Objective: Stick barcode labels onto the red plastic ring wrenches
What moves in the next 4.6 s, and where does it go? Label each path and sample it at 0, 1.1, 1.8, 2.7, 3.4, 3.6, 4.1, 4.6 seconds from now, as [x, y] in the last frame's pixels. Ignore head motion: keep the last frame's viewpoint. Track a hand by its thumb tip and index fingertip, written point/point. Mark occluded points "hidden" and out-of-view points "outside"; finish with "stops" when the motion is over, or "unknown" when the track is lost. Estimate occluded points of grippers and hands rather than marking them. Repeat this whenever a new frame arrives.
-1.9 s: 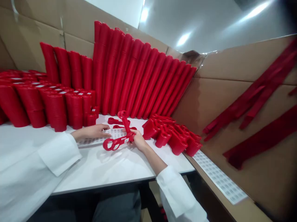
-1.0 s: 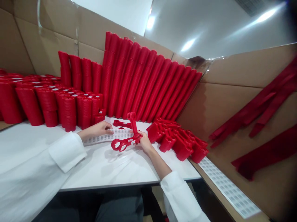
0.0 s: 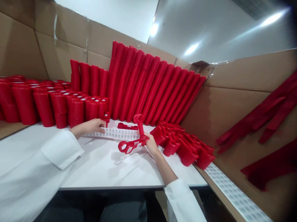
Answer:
bunch of red plastic ring wrenches: [138, 140] [139, 140] [139, 139] [134, 146] [129, 145] [127, 146] stops
barcode label sheet: [114, 133] [109, 134] [102, 135] [85, 144] stops
left hand: [106, 132]/[103, 131] [88, 133]/[80, 134] [78, 131]/[78, 128] [121, 143]/[124, 141] [125, 133]/[123, 137] [128, 132]/[124, 137] [127, 134]/[123, 139] [127, 135]/[124, 140]
right hand: [143, 139]/[137, 133] [143, 140]/[137, 134] [144, 139]/[137, 134] [141, 146]/[134, 143] [137, 147]/[132, 144] [136, 147]/[129, 144] [134, 149]/[128, 145] [134, 149]/[130, 146]

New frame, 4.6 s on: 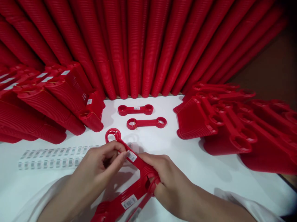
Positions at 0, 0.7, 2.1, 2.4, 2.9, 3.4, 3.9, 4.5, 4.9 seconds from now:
bunch of red plastic ring wrenches: [136, 184] [137, 181] [149, 160] [149, 160] [151, 164] [151, 164] [151, 166] [151, 162] [151, 161]
left hand: [128, 152]/[125, 160] [114, 138]/[111, 133] unknown
right hand: [150, 181]/[139, 183] [155, 181]/[142, 182] [162, 161]/[144, 145] [162, 162]/[143, 145] [162, 163]/[144, 150] [161, 163]/[144, 150] [157, 164]/[141, 149] [159, 163]/[144, 148] [163, 164]/[145, 147]

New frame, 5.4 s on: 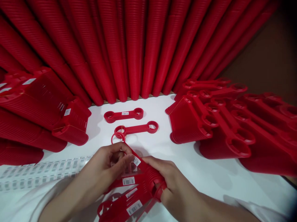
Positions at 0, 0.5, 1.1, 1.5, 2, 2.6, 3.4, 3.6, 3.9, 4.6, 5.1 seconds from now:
bunch of red plastic ring wrenches: [137, 186] [137, 187] [134, 190] [126, 194] [129, 196] [126, 108] [120, 112] [118, 111] [121, 111] stops
left hand: [137, 156]/[132, 164] [135, 156]/[133, 164] [122, 158]/[121, 158] [103, 213]/[110, 185] [110, 218]/[115, 196] [80, 159]/[90, 142] [105, 205]/[114, 206] [109, 209]/[118, 206] [115, 220]/[127, 211] [108, 139]/[112, 131] [111, 136]/[117, 129]
right hand: [150, 184]/[129, 175] [151, 184]/[130, 179] [148, 186]/[129, 181] [144, 181]/[134, 177] [153, 214]/[131, 194] [125, 111]/[127, 113] [121, 117]/[121, 116] [116, 114]/[113, 110] [133, 135]/[133, 132] [133, 137]/[141, 136] [134, 134]/[141, 130]

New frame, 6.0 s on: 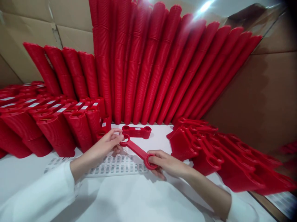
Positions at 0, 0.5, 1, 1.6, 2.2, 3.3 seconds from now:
bunch of red plastic ring wrenches: [138, 150] [140, 152] [139, 154] [140, 157] [137, 159] [144, 165]
left hand: [125, 137]/[124, 135] [130, 157]/[131, 158] [138, 150]/[134, 156] [140, 151]/[137, 158] [130, 141]/[129, 139] [133, 152]/[128, 160]
right hand: [148, 159]/[151, 165] [148, 163]/[147, 167] [149, 166]/[146, 169] [148, 168]/[147, 171] [148, 170]/[144, 172] [152, 168]/[149, 169]

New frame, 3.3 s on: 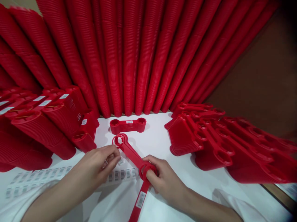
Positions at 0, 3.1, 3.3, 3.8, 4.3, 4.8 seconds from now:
barcode label sheet: [65, 174] [65, 174] [65, 174] [65, 174] [65, 174] [61, 169]
bunch of red plastic ring wrenches: [138, 165] [140, 169] stops
left hand: [121, 156]/[115, 166] [110, 159]/[110, 162] [110, 159]/[108, 165] [107, 168]/[112, 164] [103, 168]/[104, 176] [119, 155]/[115, 164]
right hand: [146, 172]/[142, 174] [147, 175]/[143, 175] [147, 175]/[141, 175] stops

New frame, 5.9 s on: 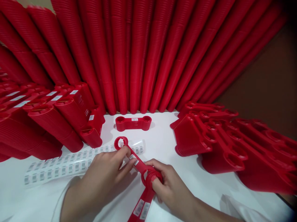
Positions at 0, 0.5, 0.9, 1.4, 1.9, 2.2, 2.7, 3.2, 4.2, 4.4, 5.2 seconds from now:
left hand: [134, 159]/[126, 163] [119, 140]/[118, 140] [114, 148]/[115, 147] [113, 148]/[112, 147] [113, 146]/[108, 153] [129, 154]/[123, 164] [135, 154]/[129, 163] [136, 155]/[130, 164] [129, 149]/[124, 146] [121, 142]/[120, 141] [109, 147]/[107, 143]
right hand: [149, 179]/[141, 176] [151, 180]/[146, 176] [152, 172]/[148, 170] [151, 171]/[147, 169] [151, 172]/[148, 170] [151, 176]/[147, 172] [150, 181]/[142, 177] [150, 180]/[141, 175] [149, 182]/[140, 176] [150, 181]/[143, 175] [152, 177]/[146, 171]

